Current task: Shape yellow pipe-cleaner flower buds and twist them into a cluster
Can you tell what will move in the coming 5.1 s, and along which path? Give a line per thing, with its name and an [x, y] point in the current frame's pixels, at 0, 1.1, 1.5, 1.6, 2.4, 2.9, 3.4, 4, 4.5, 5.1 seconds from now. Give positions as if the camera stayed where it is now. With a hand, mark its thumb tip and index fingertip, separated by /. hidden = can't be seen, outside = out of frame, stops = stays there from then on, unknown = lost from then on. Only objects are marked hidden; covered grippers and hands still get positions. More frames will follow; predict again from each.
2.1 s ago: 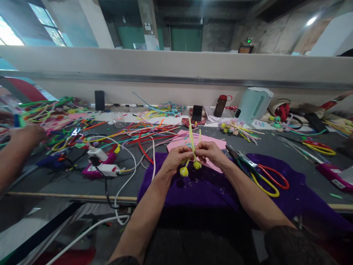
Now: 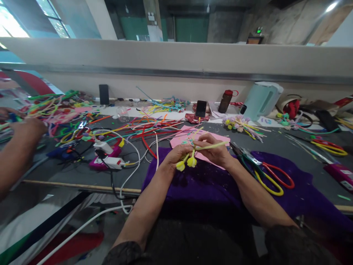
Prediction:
yellow pipe-cleaner flower bud cluster: [192, 152] [198, 159] [201, 158] [201, 156] [199, 160] [197, 154] stops
left hand: [194, 151]/[194, 154] [202, 158]/[199, 161] [202, 157]/[201, 160] [203, 156]/[201, 159] [202, 159]/[199, 161] [200, 152]/[197, 155] [197, 154]/[197, 156] [196, 153]/[196, 154] [198, 154]/[196, 156] [201, 153]/[199, 155]
right hand: [198, 150]/[192, 144] [202, 155]/[205, 159] [203, 153]/[208, 157] [203, 153]/[209, 156] [201, 154]/[204, 156] [205, 146]/[205, 142] [200, 152]/[200, 142] [200, 152]/[200, 149] [200, 153]/[199, 152] [201, 150]/[205, 154]

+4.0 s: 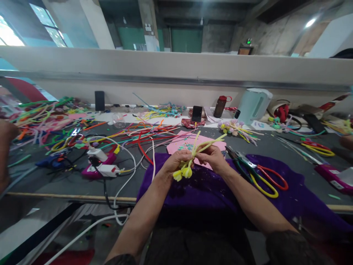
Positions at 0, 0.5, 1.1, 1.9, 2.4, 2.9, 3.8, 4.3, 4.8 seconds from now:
left hand: [193, 158]/[193, 159] [195, 159]/[193, 161] [198, 158]/[196, 160] [198, 158]/[196, 162] [197, 155]/[197, 165] [196, 156]/[193, 161] [189, 148]/[189, 152] [193, 151]/[191, 157] [194, 153]/[191, 159]
right hand: [197, 156]/[197, 154] [197, 158]/[195, 157] [198, 155]/[202, 159] [198, 156]/[200, 158] [198, 153]/[200, 156] [204, 144]/[204, 146] [202, 150]/[197, 148] [196, 159]/[196, 159] [197, 155]/[195, 149]

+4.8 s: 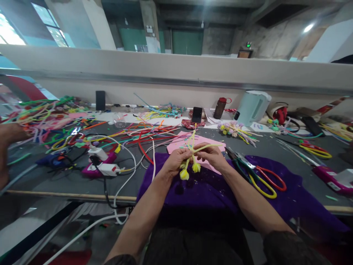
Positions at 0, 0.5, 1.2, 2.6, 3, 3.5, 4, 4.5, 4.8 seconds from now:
right hand: [197, 155]/[195, 149] [197, 160]/[197, 155] [198, 157]/[199, 157] [199, 153]/[195, 149] [198, 152]/[201, 158] [206, 147]/[205, 142] [196, 154]/[194, 149] [198, 155]/[197, 152] [197, 153]/[197, 153]

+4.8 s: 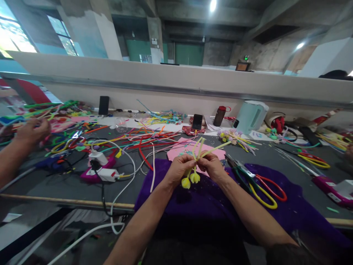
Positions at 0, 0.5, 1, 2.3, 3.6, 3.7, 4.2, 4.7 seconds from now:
yellow pipe-cleaner flower bud cluster: [195, 163] [193, 166] [194, 164] [196, 167] [199, 171] [198, 171] [194, 168] [191, 163]
left hand: [198, 161]/[195, 164] [195, 164]/[194, 168] [196, 162]/[193, 166] [197, 162]/[195, 168] [199, 165]/[198, 167] [200, 168]/[197, 166] [198, 163]/[195, 166] [194, 158]/[190, 158]
right hand: [199, 160]/[199, 160] [197, 165]/[192, 162] [197, 164]/[193, 161] [200, 165]/[199, 166] [202, 167]/[202, 168] [201, 167]/[201, 169] [199, 162]/[199, 161] [195, 162]/[195, 165]

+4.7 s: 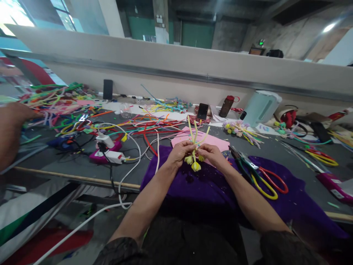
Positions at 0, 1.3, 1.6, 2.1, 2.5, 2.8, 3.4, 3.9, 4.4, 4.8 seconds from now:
left hand: [198, 146]/[194, 146] [199, 148]/[197, 151] [199, 152]/[196, 151] [198, 155]/[195, 155] [203, 152]/[199, 155] [203, 150]/[200, 152] [202, 150]/[198, 152] stops
right hand: [198, 150]/[198, 153] [202, 150]/[202, 148] [202, 151]/[201, 150] [200, 153]/[197, 151] [202, 148]/[202, 150] [203, 146]/[202, 145] [202, 146]/[202, 149] stops

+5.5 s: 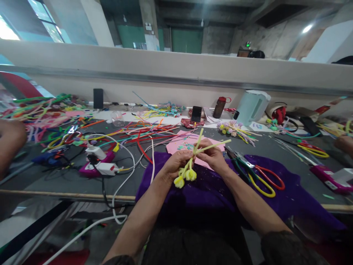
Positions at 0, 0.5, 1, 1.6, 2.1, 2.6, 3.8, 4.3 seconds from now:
right hand: [197, 155]/[196, 148] [198, 155]/[194, 155] [198, 154]/[201, 159] [197, 153]/[199, 155] [196, 157]/[197, 157] [196, 153]/[197, 155] [197, 154]/[195, 149] [197, 156]/[195, 153]

